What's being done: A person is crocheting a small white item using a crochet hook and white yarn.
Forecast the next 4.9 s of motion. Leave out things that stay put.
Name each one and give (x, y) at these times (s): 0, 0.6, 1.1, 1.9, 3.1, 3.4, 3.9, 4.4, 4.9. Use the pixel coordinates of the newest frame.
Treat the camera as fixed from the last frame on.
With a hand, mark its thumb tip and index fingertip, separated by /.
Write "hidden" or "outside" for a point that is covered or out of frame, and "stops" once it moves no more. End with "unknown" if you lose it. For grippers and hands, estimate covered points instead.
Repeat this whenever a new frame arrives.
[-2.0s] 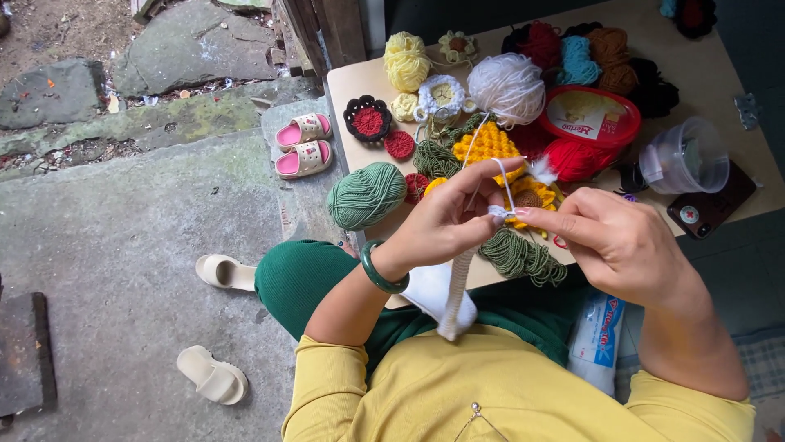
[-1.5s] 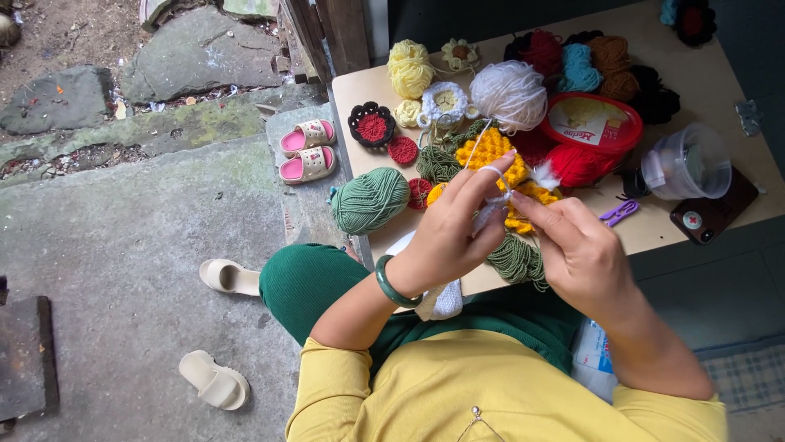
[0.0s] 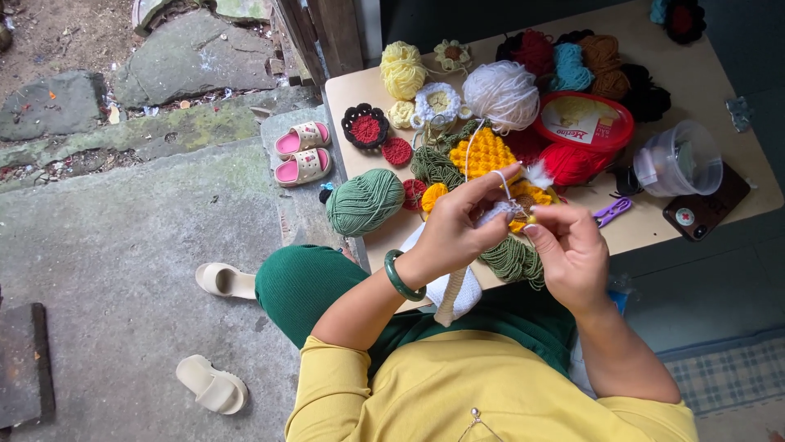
yellow crochet hook: (531, 219) (542, 234) (542, 232) (529, 221) (533, 223) (558, 234) (539, 233) (543, 224) (549, 230)
left hand: (507, 217)/(514, 170) (494, 226)/(526, 200) (524, 237)/(545, 201) (510, 224)/(523, 206) (531, 229)/(532, 182) (513, 224)/(524, 187) (526, 231)/(541, 204) (524, 224)/(529, 185) (515, 221)/(532, 199)
right hand: (529, 223)/(536, 207) (552, 241)/(548, 234) (550, 247)/(545, 224) (554, 241)/(530, 226) (538, 231)/(534, 216) (561, 237)/(534, 222) (544, 240)/(532, 216) (546, 231)/(553, 209) (556, 238)/(550, 232)

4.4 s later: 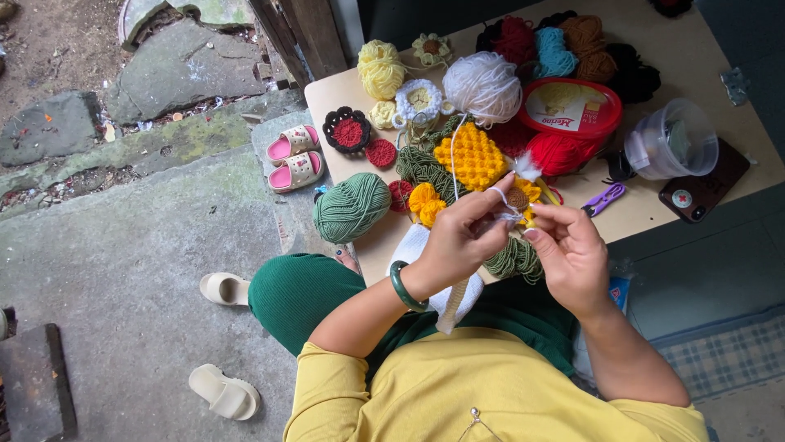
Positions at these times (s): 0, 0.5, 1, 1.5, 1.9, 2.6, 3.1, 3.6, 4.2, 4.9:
white crocheted piece with beige strip: (455, 295) (453, 289) (454, 293) (453, 296) (456, 300) (425, 255) (456, 291) stops
yellow crochet hook: (529, 221) (534, 228) (538, 233) (528, 234) (520, 226) (528, 231) (549, 238) (532, 238) (535, 229) (541, 236)
left hand: (508, 223)/(509, 183) (498, 222)/(513, 198) (517, 240)/(531, 205) (506, 237)/(520, 203) (510, 229)/(518, 199) (519, 226)/(521, 196) (507, 231)/(513, 193) (511, 235)/(524, 202) (511, 232)/(517, 192) (519, 240)/(533, 204)
right hand: (532, 229)/(538, 205) (541, 236)/(534, 231) (545, 242)/(536, 220) (566, 247)/(526, 232) (536, 244)/(516, 230) (534, 241)/(529, 221) (555, 241)/(520, 224) (543, 246)/(530, 222) (535, 235)/(537, 213) (549, 243)/(539, 219)

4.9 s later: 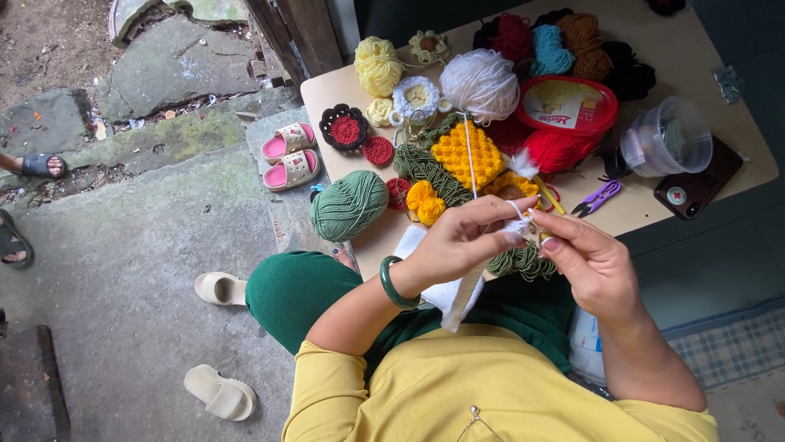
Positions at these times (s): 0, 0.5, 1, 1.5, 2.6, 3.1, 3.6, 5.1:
white crocheted piece with beige strip: (454, 292) (454, 303) (480, 257) (440, 295) (445, 272) stops
yellow crochet hook: (538, 231) (533, 230) (552, 265) (544, 225) (532, 205) (527, 215) (517, 212) (511, 212)
left hand: (517, 236)/(530, 200) (506, 230)/(514, 196) (510, 264)/(537, 241) (520, 224)/(533, 154) (493, 205)/(495, 170) (493, 212)/(496, 180) (497, 214)/(496, 182) (502, 216)/(496, 169)
right hand: (546, 239)/(536, 215) (543, 245)/(532, 222) (580, 281)/(563, 256) (547, 229)/(544, 190) (544, 213)/(511, 197) (544, 222)/(507, 208) (532, 222)/(505, 210) (514, 215)/(509, 198)

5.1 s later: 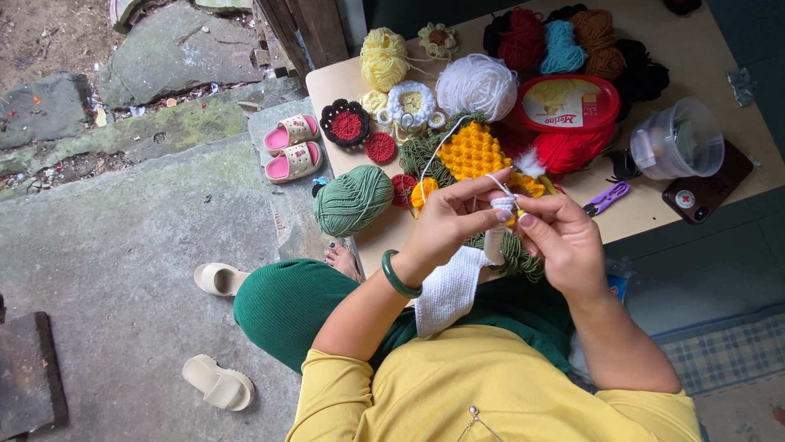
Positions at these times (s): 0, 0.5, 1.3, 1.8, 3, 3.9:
white crocheted piece with beige strip: (453, 279) (450, 274) (447, 295) (445, 300) (442, 289) (439, 304)
yellow crochet hook: (521, 215) (525, 225) (543, 212) (536, 235) (534, 242) (548, 240)
left hand: (512, 219)/(508, 171) (496, 217)/(509, 185) (519, 229)/(524, 173) (520, 234)/(521, 160) (487, 231)/(521, 187) (497, 238)/(518, 183)
right hand: (524, 218)/(519, 200) (541, 231)/(515, 213) (555, 227)/(542, 201) (546, 245)/(531, 224) (547, 254)/(541, 242) (565, 249)/(518, 232)

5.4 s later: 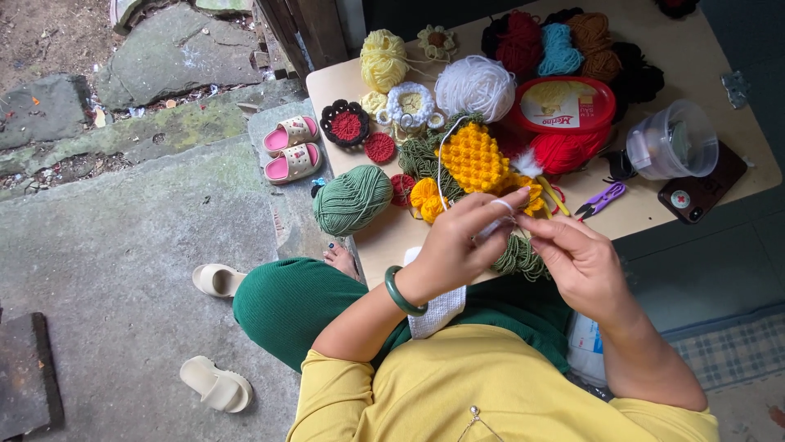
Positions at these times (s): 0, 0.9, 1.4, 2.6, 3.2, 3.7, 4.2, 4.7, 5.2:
white crocheted piece with beige strip: (440, 306) (442, 288) (441, 297) (445, 306) (445, 313) (445, 293) (441, 295) (441, 302) (441, 289)
left hand: (509, 228)/(523, 195) (494, 230)/(522, 202) (510, 235)/(526, 202) (509, 227)/(509, 180) (515, 227)/(519, 189) (508, 231)/(508, 182) (507, 234)/(518, 196) (520, 235)/(518, 182) (504, 230)/(527, 194)
right hand: (534, 238)/(517, 218) (548, 246)/(538, 237) (538, 248)/(529, 227) (536, 242)/(518, 222) (532, 238)/(522, 214) (538, 235)/(516, 220) (537, 244)/(519, 221) (529, 235)/(523, 216) (539, 242)/(532, 234)

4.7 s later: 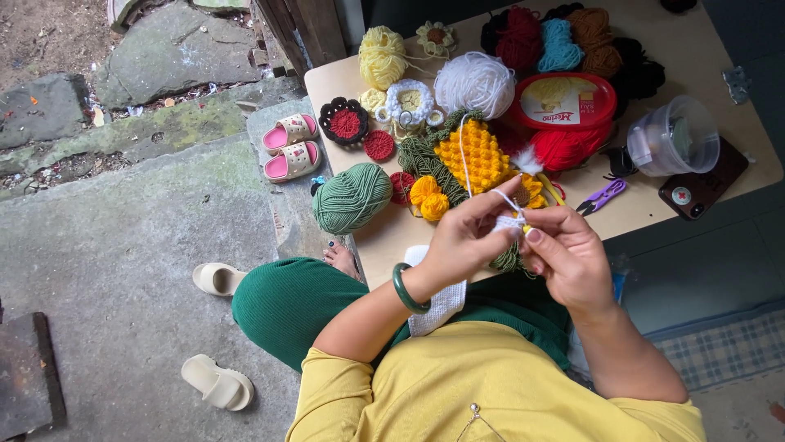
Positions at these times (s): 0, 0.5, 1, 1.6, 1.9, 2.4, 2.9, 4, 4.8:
yellow crochet hook: (526, 228) (532, 232) (530, 238) (549, 242) (527, 230) (529, 232) (545, 235) (542, 233) (538, 230)
left hand: (521, 233)/(519, 179) (504, 228)/(528, 191) (516, 242)/(529, 206) (505, 236)/(520, 197) (514, 232)/(515, 191) (521, 225)/(523, 194) (500, 227)/(505, 183) (502, 231)/(528, 193) (516, 239)/(530, 195)
right hand: (530, 233)/(524, 214) (540, 240)/(533, 232) (536, 251)/(528, 228) (563, 245)/(521, 231) (541, 246)/(521, 230) (532, 237)/(528, 214) (544, 237)/(516, 223) (541, 238)/(539, 221) (545, 245)/(539, 224)

